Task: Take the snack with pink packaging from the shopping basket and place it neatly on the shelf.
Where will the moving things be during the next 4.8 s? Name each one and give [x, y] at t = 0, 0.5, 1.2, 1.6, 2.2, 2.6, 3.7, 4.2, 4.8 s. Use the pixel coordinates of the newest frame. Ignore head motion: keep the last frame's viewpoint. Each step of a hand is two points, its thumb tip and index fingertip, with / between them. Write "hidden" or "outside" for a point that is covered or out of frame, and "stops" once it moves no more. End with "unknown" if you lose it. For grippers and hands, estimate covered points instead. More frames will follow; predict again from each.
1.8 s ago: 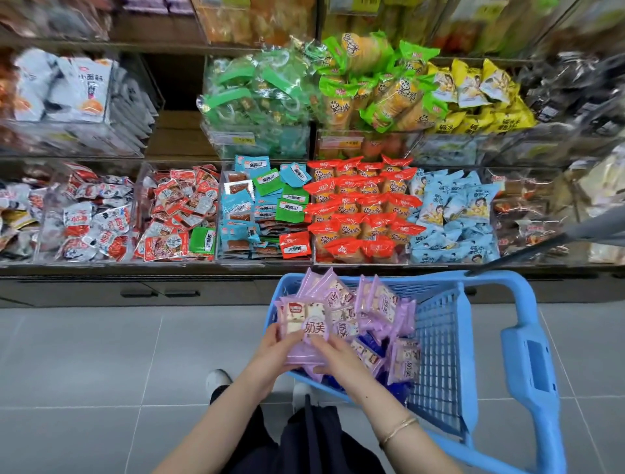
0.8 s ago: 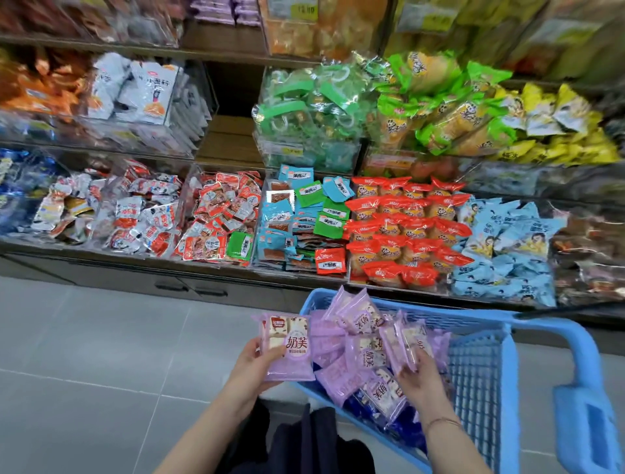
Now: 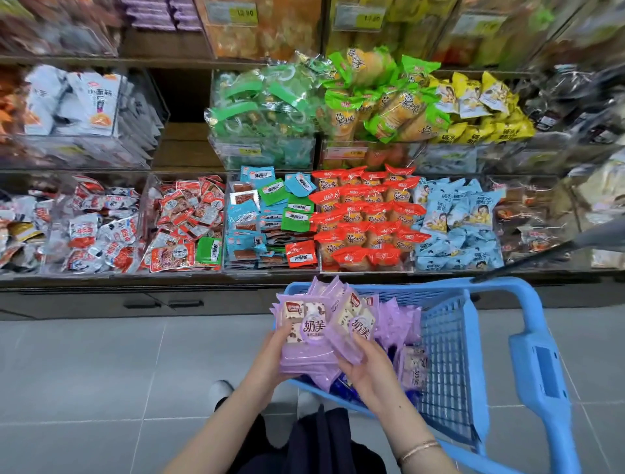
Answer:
pink snack packet stack: [304, 332] [291, 340] [81, 299] [22, 232] outside outside [28, 26] [54, 52] [55, 65]
pink snack packet: [352, 324] [327, 334] [228, 281] [158, 218] outside outside [115, 16] outside outside
pink snack packet: hidden hidden hidden hidden hidden hidden hidden [115, 32] [179, 28]
left hand: [294, 323]/[307, 326] [290, 337]/[286, 335] [63, 299]/[87, 299] [6, 229]/[34, 227] outside outside [7, 20]/[30, 24] [36, 28]/[64, 55] [39, 47]/[57, 61]
right hand: [346, 337]/[342, 323] [328, 347]/[335, 331] [247, 293]/[245, 278] [169, 234]/[187, 223] outside outside [129, 19]/[146, 28] [123, 42]/[129, 47] [177, 36]/[195, 51]

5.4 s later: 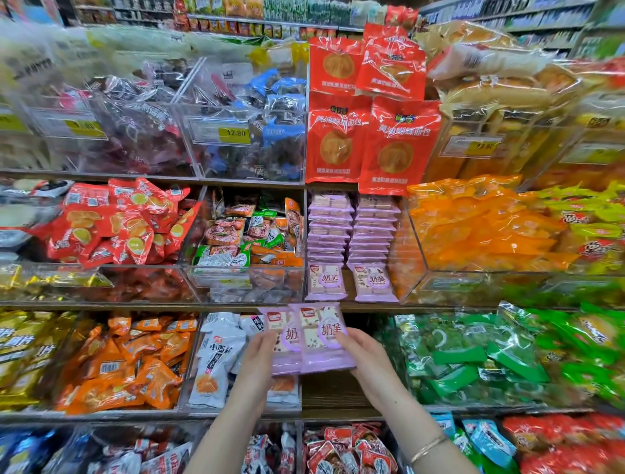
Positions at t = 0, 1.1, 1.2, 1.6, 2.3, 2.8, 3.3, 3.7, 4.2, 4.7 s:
pink snack packet stack: [282, 339] [288, 332] [300, 330] [369, 306] [371, 274] [367, 273] [369, 272] [370, 271] [374, 282] [374, 282]
pink snack packet: [323, 335] [326, 275] stops
left hand: [273, 328]/[278, 329] [271, 323]/[274, 321] [283, 321]/[289, 320] [305, 274]/[303, 278] [305, 259]/[293, 268] [305, 257]/[294, 267] [304, 258]/[294, 270] [304, 257]/[293, 270] [342, 418]/[344, 408] outside
right hand: [332, 334]/[327, 331] [338, 288]/[344, 281] [333, 303]/[331, 304] [378, 306]/[374, 299] [368, 313]/[379, 284] [368, 298]/[361, 280] [368, 293]/[362, 274] [370, 292]/[362, 270] [405, 402]/[402, 394] outside

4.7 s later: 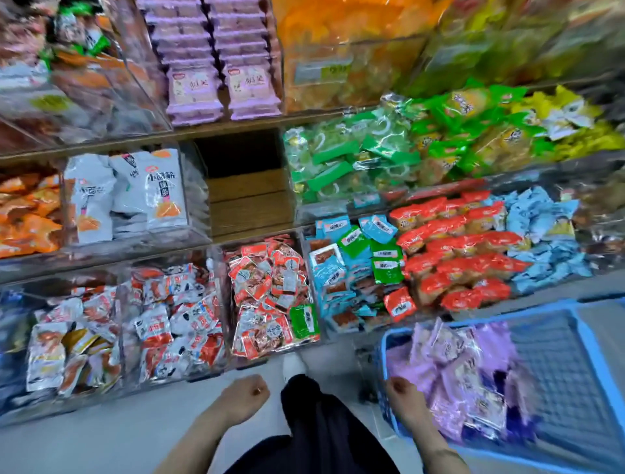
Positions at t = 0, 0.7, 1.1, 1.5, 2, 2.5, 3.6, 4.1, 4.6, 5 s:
pink snack packet stack: [522, 391] [522, 391] [522, 391] [517, 384] [531, 386] [536, 414] [489, 409] [416, 443] [419, 431] [471, 425]
pink snack packet: hidden [466, 376] [466, 376] [466, 376] [466, 376] hidden hidden [469, 378] [477, 387] [503, 407]
left hand: [268, 389]/[262, 398] outside/[357, 466] [423, 470]/[399, 435] [430, 473]/[404, 434] [434, 457]/[411, 432] [533, 379]/[546, 391] [513, 412]/[488, 393] [423, 441]/[420, 432] [422, 425]/[415, 416] [495, 411]/[467, 405]
right hand: [383, 386]/[383, 401] outside [545, 424]/[547, 428] [505, 385]/[525, 365] [537, 380]/[530, 367] [556, 438]/[536, 389] [511, 390]/[482, 379] [467, 379]/[467, 377] [480, 375]/[477, 367] [485, 390]/[475, 373]

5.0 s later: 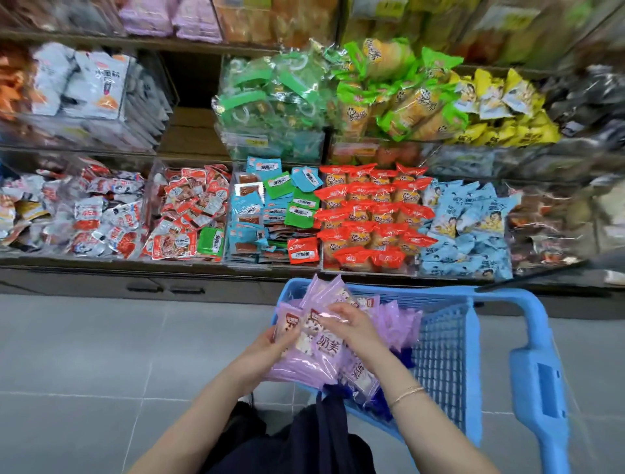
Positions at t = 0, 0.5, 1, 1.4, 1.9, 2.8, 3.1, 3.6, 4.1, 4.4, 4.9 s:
pink snack packet stack: [293, 344] [282, 343] [234, 360] [223, 349] [116, 336] [11, 184] [16, 103] outside [19, 8] [37, 12] [44, 16]
pink snack packet: [325, 334] hidden hidden hidden hidden hidden hidden hidden hidden hidden outside
pink snack packet: [335, 295] [336, 301] [337, 304] [339, 311] [260, 306] [180, 173] [170, 113] outside outside outside outside
left hand: [306, 327]/[301, 330] [290, 348]/[287, 337] [240, 362]/[241, 354] [228, 349]/[234, 344] [122, 340]/[143, 332] [18, 187]/[44, 194] [18, 102]/[43, 115] [5, 13]/[24, 24] [9, 1]/[49, 22] [25, 4]/[65, 25] outside/[56, 12]
right hand: [317, 318]/[321, 307] [335, 312]/[341, 308] [339, 313]/[354, 299] [336, 330]/[352, 323] [261, 305]/[293, 296] [169, 148]/[176, 163] [167, 127]/[167, 114] outside outside/[165, 9] outside outside/[112, 1]

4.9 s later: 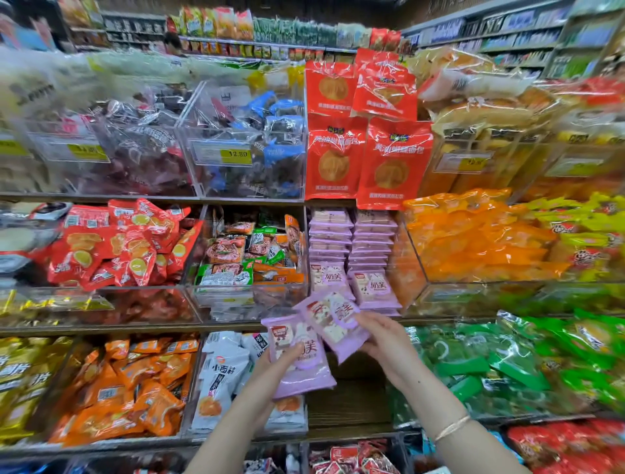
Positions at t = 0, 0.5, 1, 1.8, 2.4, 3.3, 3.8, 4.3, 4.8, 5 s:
pink snack packet stack: [298, 355] [290, 358] [296, 362] [296, 362] [274, 356] [370, 283] [371, 274] [373, 270] [374, 271] [377, 273]
pink snack packet: [333, 323] [374, 284] [376, 278] [376, 278] [376, 278] hidden hidden hidden hidden hidden
pink snack packet: hidden hidden hidden [333, 332] [329, 270] stops
left hand: [304, 343]/[296, 340] [296, 350]/[286, 341] [308, 359]/[295, 350] [285, 352]/[296, 351] [260, 348]/[271, 342] [311, 278]/[296, 286] [306, 279]/[294, 285] [306, 280]/[293, 287] [306, 281]/[294, 286] [312, 339]/[293, 310]
right hand: [354, 318]/[348, 320] [383, 295]/[383, 298] [364, 308]/[358, 312] [349, 322]/[347, 319] [347, 277]/[350, 290] [386, 285]/[383, 283] [377, 304]/[382, 283] [381, 298]/[366, 285] [374, 308]/[367, 283] [386, 358]/[387, 335]

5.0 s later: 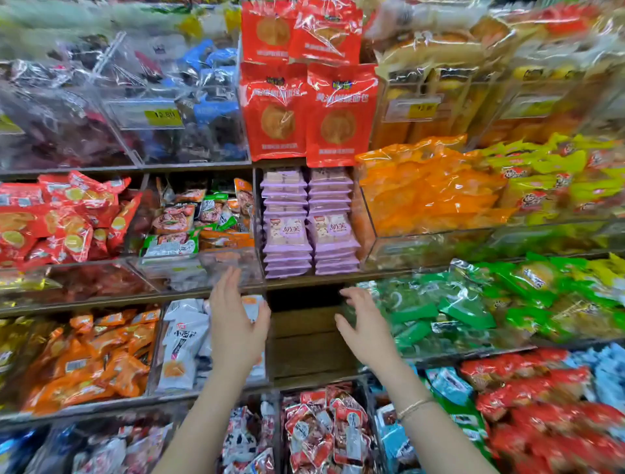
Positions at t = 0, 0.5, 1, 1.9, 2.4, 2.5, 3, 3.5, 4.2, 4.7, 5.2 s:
left hand: [262, 300]/[242, 273] outside outside outside outside outside outside outside outside outside outside
right hand: [336, 312]/[338, 291] outside outside outside outside outside outside outside outside outside outside

